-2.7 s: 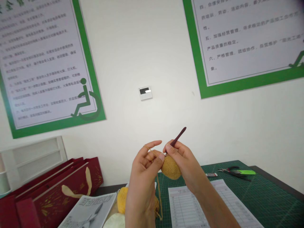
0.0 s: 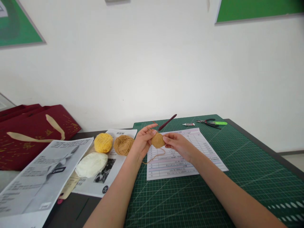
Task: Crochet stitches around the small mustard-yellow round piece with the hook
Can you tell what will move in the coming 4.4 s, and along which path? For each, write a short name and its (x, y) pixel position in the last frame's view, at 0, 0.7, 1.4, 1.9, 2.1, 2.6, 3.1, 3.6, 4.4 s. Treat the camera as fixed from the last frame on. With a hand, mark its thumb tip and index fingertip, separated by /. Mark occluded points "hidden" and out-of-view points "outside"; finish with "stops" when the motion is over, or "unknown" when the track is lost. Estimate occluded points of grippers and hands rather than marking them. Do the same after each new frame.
small mustard-yellow crochet piece: (158, 141) (164, 145) (156, 140) (150, 138) (148, 137) (142, 134) (145, 134) (147, 136) (147, 137)
dark red crochet hook: (167, 123) (175, 127) (166, 126) (158, 123) (155, 123) (147, 120) (152, 121) (155, 123) (156, 124)
printed pattern sheet: (183, 153) (183, 153) (183, 153) (183, 153) (183, 153) (183, 153) (172, 157) (166, 159) (167, 158)
left hand: (154, 127)/(156, 124) (162, 131)/(164, 129) (153, 128)/(155, 126) unknown
right hand: (162, 137)/(159, 136) (169, 130)/(167, 127) (178, 128)/(174, 129) (176, 136)/(174, 138) (189, 130)/(188, 132) (196, 129)/(196, 129) (186, 133)/(187, 132) (184, 138)/(185, 135) (187, 136)/(189, 132)

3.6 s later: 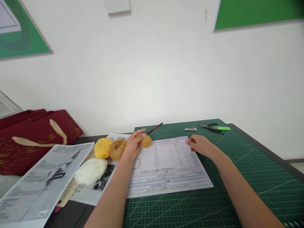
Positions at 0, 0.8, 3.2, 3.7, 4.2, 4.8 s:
right hand: (184, 143)/(185, 141) (188, 141)/(190, 138) (184, 140)/(186, 137) (171, 155)/(172, 154) (179, 155)/(180, 154) (187, 150)/(188, 148)

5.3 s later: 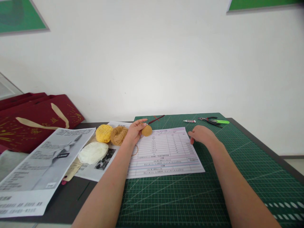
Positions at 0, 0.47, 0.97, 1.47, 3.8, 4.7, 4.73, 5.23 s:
small mustard-yellow crochet piece: (147, 131) (146, 131) (147, 131) (148, 131) hidden (151, 131) (151, 132) (159, 137)
dark red crochet hook: (155, 120) (155, 120) (155, 120) (157, 120) hidden (161, 119) (163, 120) (174, 126)
right hand: (187, 137)/(189, 135) (187, 137)/(189, 135) (183, 141)/(185, 140) (180, 136)/(180, 134) (169, 137)/(166, 138) (174, 132)/(171, 133) (174, 130)/(171, 131) (165, 125)/(163, 123)

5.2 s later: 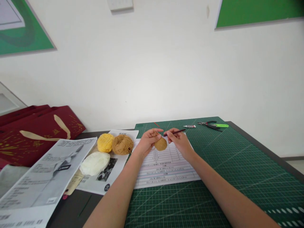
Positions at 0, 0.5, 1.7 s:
small mustard-yellow crochet piece: (161, 144) (164, 147) (188, 98)
dark red crochet hook: (175, 132) (183, 128) (201, 90)
left hand: (161, 134)/(163, 131) (164, 137)/(166, 133) (114, 88)/(117, 88)
right hand: (166, 132)/(164, 130) (173, 130)/(173, 127) (186, 98)/(180, 97)

